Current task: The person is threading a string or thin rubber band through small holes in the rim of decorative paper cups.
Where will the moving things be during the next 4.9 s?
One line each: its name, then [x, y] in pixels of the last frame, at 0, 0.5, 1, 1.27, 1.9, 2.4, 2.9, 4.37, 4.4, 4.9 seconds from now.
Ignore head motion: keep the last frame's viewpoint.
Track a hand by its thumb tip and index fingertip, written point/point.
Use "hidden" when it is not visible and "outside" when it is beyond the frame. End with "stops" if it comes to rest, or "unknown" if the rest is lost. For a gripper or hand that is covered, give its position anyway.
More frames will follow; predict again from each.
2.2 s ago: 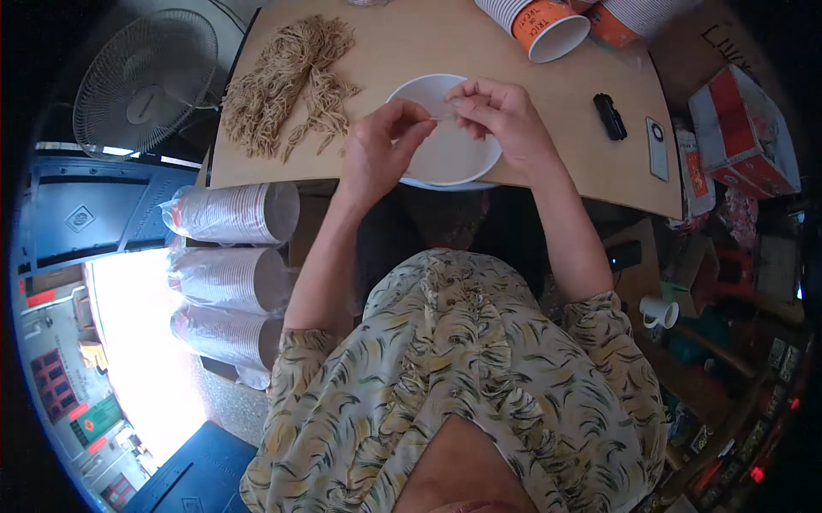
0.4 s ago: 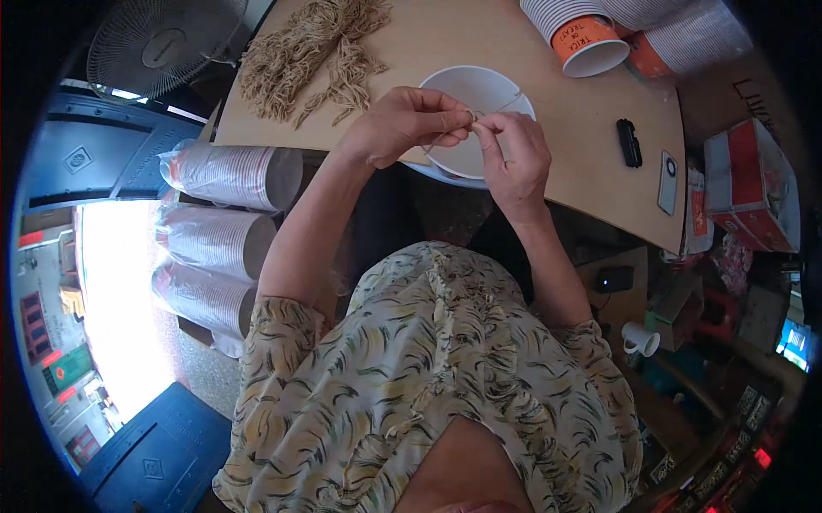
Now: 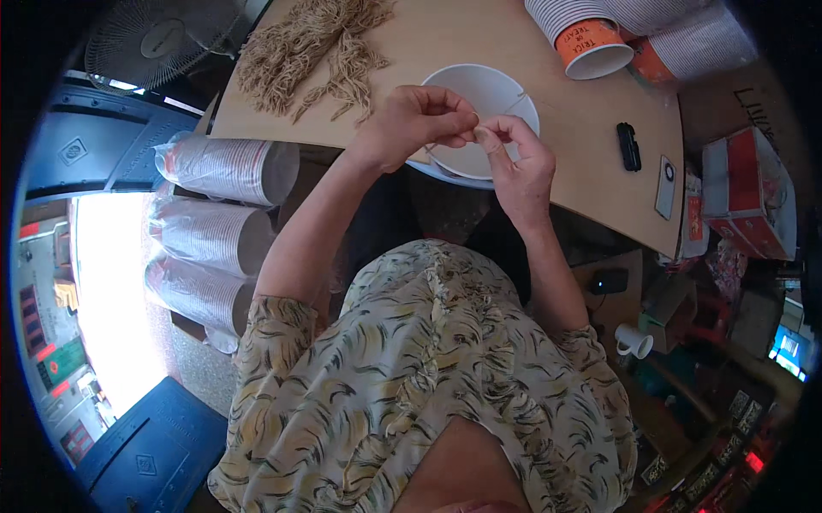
left hand: [471, 117]/[474, 118] [476, 124]/[477, 122] [477, 130]/[478, 123] [470, 118]/[474, 117] [472, 118]/[477, 114] [474, 125]/[475, 119] [472, 129]/[472, 126] [480, 134]/[479, 126] [479, 135]/[478, 126] [467, 146]/[471, 130]
right hand: [481, 131]/[487, 127] [489, 123]/[486, 127] [493, 119]/[486, 124] [498, 120]/[492, 113] [486, 130]/[488, 123] [492, 126]/[486, 116] [497, 128]/[495, 124] [492, 126]/[488, 135] [492, 126]/[488, 136] [499, 125]/[492, 134]

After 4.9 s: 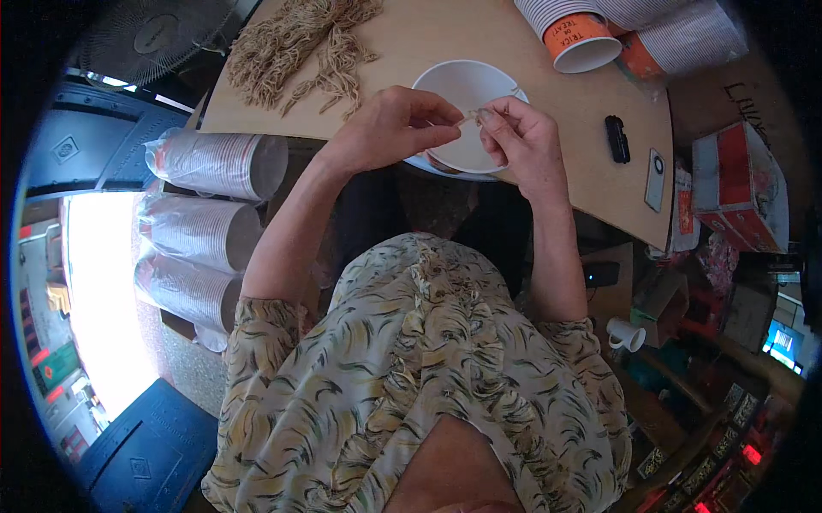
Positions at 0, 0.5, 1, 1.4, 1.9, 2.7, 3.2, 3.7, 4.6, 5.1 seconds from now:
orange Halloween paper cup: [469, 115] [469, 115] [469, 115] [469, 115] [469, 115] [469, 115] [473, 84] [467, 38] outside hidden
piece of tan twine: [471, 117] [469, 117] [475, 115] [483, 106] [481, 120] [495, 110] hidden hidden hidden hidden
left hand: [454, 134]/[458, 119] [451, 118]/[458, 122] [453, 121]/[453, 124] [472, 115]/[473, 114] [464, 137]/[468, 123] [440, 147]/[439, 129] [422, 103]/[422, 82] [434, 58]/[444, 48] [434, 107]/[435, 103] [440, 111]/[439, 107]
right hand: [485, 113]/[479, 122] [483, 108]/[476, 117] [494, 104]/[488, 113] [491, 100]/[486, 109] [494, 112]/[498, 112] [558, 82]/[552, 89] [550, 35]/outside [505, 53]/outside unknown

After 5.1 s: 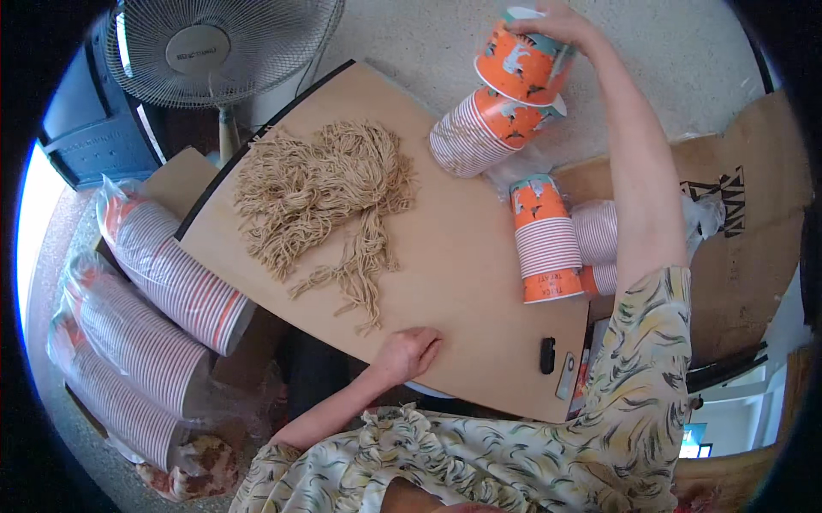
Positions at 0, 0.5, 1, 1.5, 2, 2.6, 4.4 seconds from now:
orange Halloween paper cup: [525, 59] [543, 94] [507, 96] [507, 96] [507, 96] hidden hidden
orange Halloween paper cup: [552, 285] [552, 285] [552, 285] [554, 285] [542, 318] [491, 343] [461, 352]
left hand: [438, 344]/[436, 339] [435, 343]/[433, 339] [424, 340]/[424, 336] [525, 302]/[530, 296] [509, 321]/[502, 291] [447, 338]/[450, 321] [444, 353]/[440, 347]
right hand: [513, 28]/[520, 19] [545, 58]/[545, 72] [445, 200]/[452, 189] [557, 284]/[548, 283] [518, 349]/[520, 346] [481, 387]/[532, 334] [422, 376]/[480, 352]

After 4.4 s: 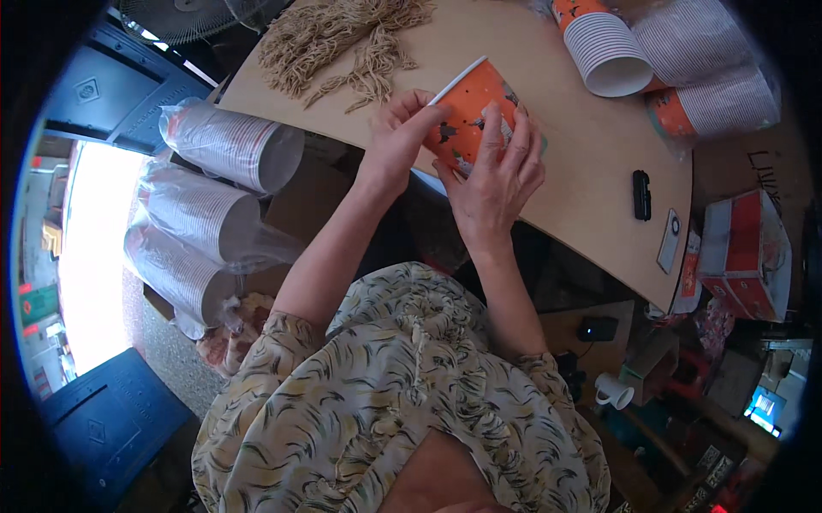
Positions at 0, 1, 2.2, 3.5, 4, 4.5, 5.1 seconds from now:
orange Halloween paper cup: [482, 121] [530, 106] [530, 106] [530, 106] [530, 106] [530, 106] [524, 114]
piece of tan twine: hidden hidden [440, 197] [483, 201] [477, 214] [498, 202] [537, 158]
left hand: [446, 108]/[446, 109] [378, 108]/[380, 93] [434, 209]/[427, 209] [466, 260]/[461, 259] [473, 199]/[483, 200] [483, 164]/[491, 153] [515, 132]/[520, 120]
right hand: [445, 164]/[495, 106] [492, 180]/[551, 156] [444, 163]/[425, 172] [487, 204]/[473, 209] [486, 218]/[474, 224] [507, 216]/[504, 214] [533, 172]/[542, 174]

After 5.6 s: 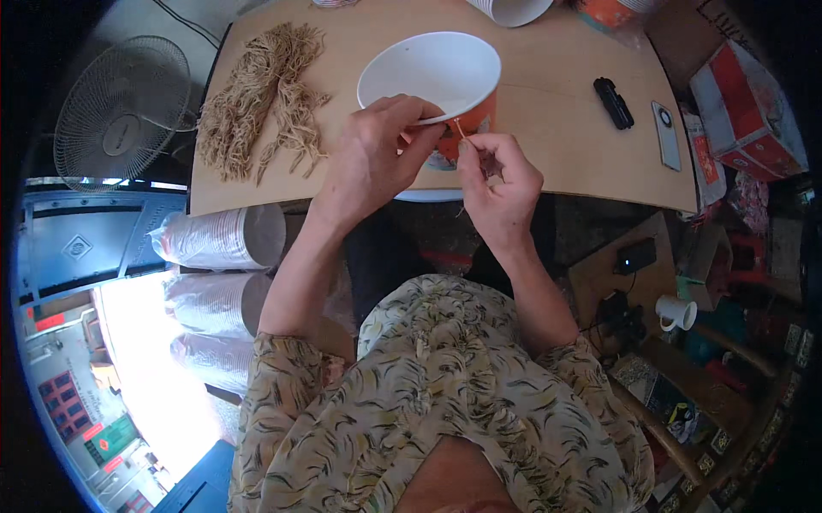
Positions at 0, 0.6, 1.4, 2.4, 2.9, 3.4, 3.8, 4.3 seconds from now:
orange Halloween paper cup: [434, 95] [452, 103] [439, 99] [431, 115] stops
piece of tan twine: [462, 135] [493, 163] [495, 151] [481, 114] [481, 115] [485, 114] [470, 129] [467, 138]
left hand: [438, 131]/[440, 120] [465, 162]/[478, 150] [454, 158]/[461, 146] [432, 122]/[429, 112] [437, 122]/[431, 110] [441, 127]/[433, 114] [441, 128]/[432, 113] [441, 133]/[437, 123]
right hand: [464, 145]/[470, 145] [494, 158]/[507, 147] [502, 139]/[498, 133] [498, 120]/[514, 115] [496, 122]/[512, 115] [499, 120]/[516, 113] [477, 140]/[490, 131] [475, 149]/[483, 136]

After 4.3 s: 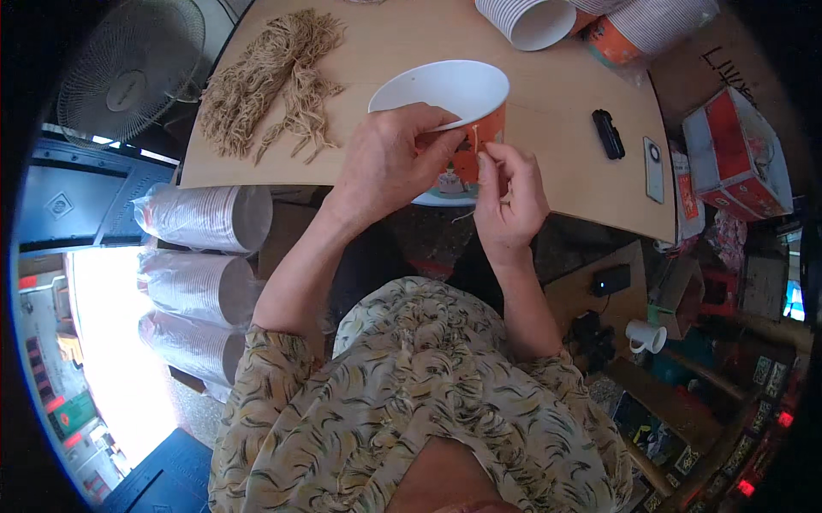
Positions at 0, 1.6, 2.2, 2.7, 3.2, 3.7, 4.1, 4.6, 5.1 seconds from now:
orange Halloween paper cup: [444, 124] [436, 96] [405, 90] [413, 92] stops
piece of tan twine: [478, 146] [477, 142] [491, 124] [521, 124] [512, 122] [511, 116] [508, 113] [499, 118] [496, 123]
left hand: [457, 138]/[453, 129] [451, 149]/[444, 140] [474, 109]/[476, 86] [507, 111]/[503, 132] [491, 112]/[500, 122] [480, 120]/[492, 116] [479, 120]/[490, 113] [475, 134]/[480, 126] [475, 132]/[482, 119]
right hand: [483, 158]/[494, 147] [492, 140]/[485, 138] [518, 124]/[509, 115] [545, 110]/[524, 108] [531, 124]/[526, 120] [531, 112]/[525, 108] [521, 110]/[517, 111] [513, 112]/[509, 109] [500, 107]/[493, 110]

